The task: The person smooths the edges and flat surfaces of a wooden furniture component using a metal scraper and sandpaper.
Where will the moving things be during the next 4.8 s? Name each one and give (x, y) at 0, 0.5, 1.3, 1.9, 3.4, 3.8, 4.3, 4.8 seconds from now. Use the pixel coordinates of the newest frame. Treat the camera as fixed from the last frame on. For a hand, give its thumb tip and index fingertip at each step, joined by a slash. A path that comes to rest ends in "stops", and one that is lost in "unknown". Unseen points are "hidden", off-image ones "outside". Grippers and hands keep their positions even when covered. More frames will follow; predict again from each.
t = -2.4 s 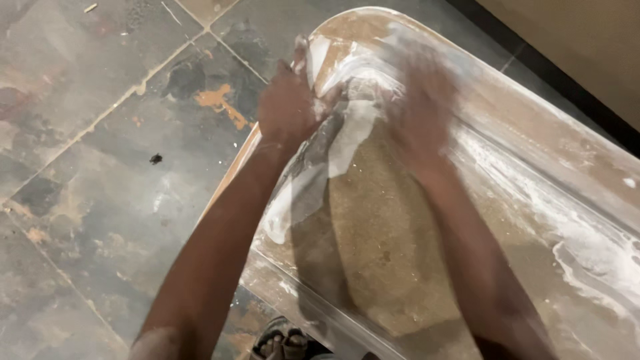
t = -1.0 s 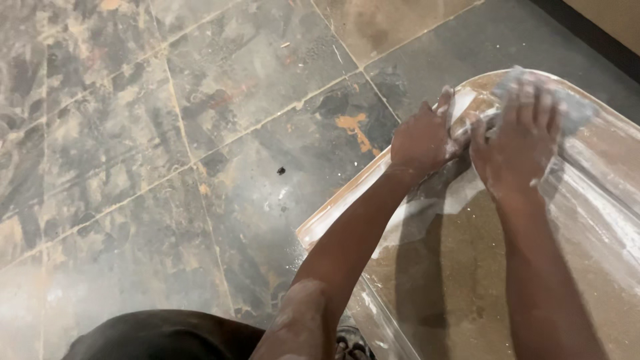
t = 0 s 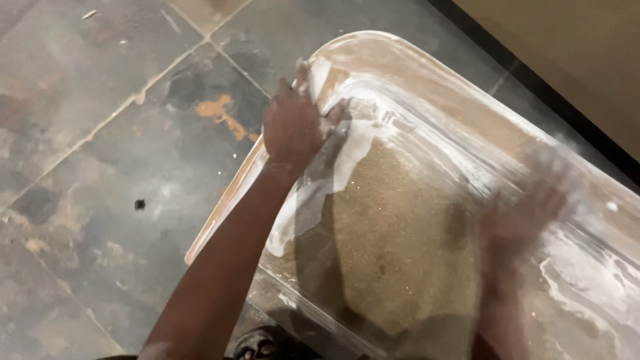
grey sandpaper piece: (553, 172) (578, 203) outside outside outside outside outside outside
left hand: (349, 105)/(302, 62) (369, 139)/(370, 94) (380, 190)/(387, 140) (405, 349)/(433, 296) outside outside outside outside
right hand: (494, 176)/(528, 145) (540, 203)/(552, 177) outside outside outside outside outside outside

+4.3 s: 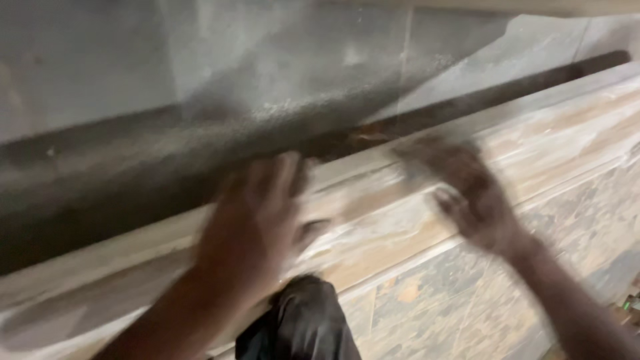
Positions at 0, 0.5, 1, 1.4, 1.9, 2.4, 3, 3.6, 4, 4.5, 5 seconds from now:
grey sandpaper piece: (432, 155) (303, 170) (187, 174) (373, 121) (478, 111) (634, 102) (477, 175) (416, 124) (77, 46) outside outside
left hand: (323, 224)/(302, 156) (190, 261)/(141, 195) (76, 271)/(15, 210) (39, 273)/outside outside outside outside outside outside outside outside
right hand: (441, 195)/(422, 168) (317, 220)/(299, 185) (205, 227)/(182, 187) (375, 145)/(363, 108) (446, 126)/(403, 103) (594, 114)/(581, 93) (416, 187)/(401, 153) (357, 133)/(332, 110) (64, 117)/(76, 44) outside outside

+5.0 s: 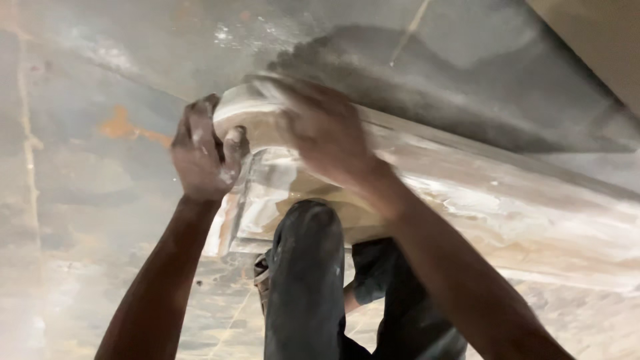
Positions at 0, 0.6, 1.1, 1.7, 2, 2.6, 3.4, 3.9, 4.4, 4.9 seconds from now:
grey sandpaper piece: (280, 90) (436, 141) (416, 127) (444, 140) (296, 103) (451, 133) (296, 91) (389, 105) (308, 92) (233, 91)
left hand: (236, 127)/(212, 99) (222, 142)/(195, 115) (221, 131)/(202, 100) (248, 132)/(225, 93) (248, 124)/(217, 89) (239, 128)/(216, 93) (233, 119)/(218, 98) (217, 119)/(206, 99) (208, 118)/(215, 96) (235, 128)/(242, 86)
right hand: (307, 123)/(295, 97) (394, 148)/(386, 113) (386, 150)/(383, 129) (420, 147)/(421, 117) (293, 150)/(305, 106) (406, 146)/(417, 110) (272, 138)/(279, 90) (347, 130)/(359, 89) (284, 103)/(283, 85) (343, 28)/(341, 13)

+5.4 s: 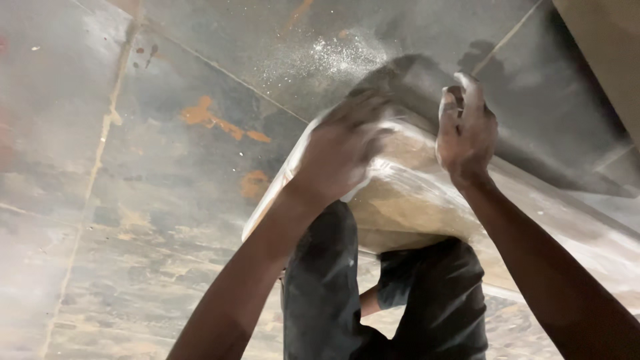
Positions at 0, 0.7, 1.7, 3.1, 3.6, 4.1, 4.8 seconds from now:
grey sandpaper piece: (360, 105) (311, 140) (302, 142) (339, 104) (346, 102) (331, 105) (322, 140)
left hand: (377, 145)/(383, 123) (328, 155)/(327, 131) (325, 162)/(313, 137) (386, 128)/(377, 107) (384, 136)/(388, 137) (354, 135)/(352, 122) (349, 157)/(328, 127)
right hand: (448, 93)/(457, 76) (447, 92)/(453, 68) (458, 81)/(468, 62) (448, 89)/(452, 72) (456, 87)/(470, 68) (458, 90)/(477, 66) (454, 98)/(450, 90)

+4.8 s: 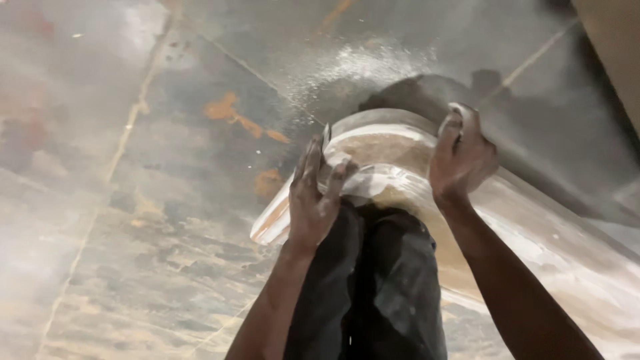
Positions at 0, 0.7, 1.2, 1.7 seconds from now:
grey sandpaper piece: (324, 142) (408, 117) (389, 117) (374, 111)
left hand: (350, 161)/(331, 130) (432, 174)/(437, 129) (409, 154)/(409, 119) (399, 156)/(395, 124)
right hand: (456, 114)/(452, 107) (512, 138)/(511, 122) (469, 110)/(467, 109) (478, 96)/(491, 94)

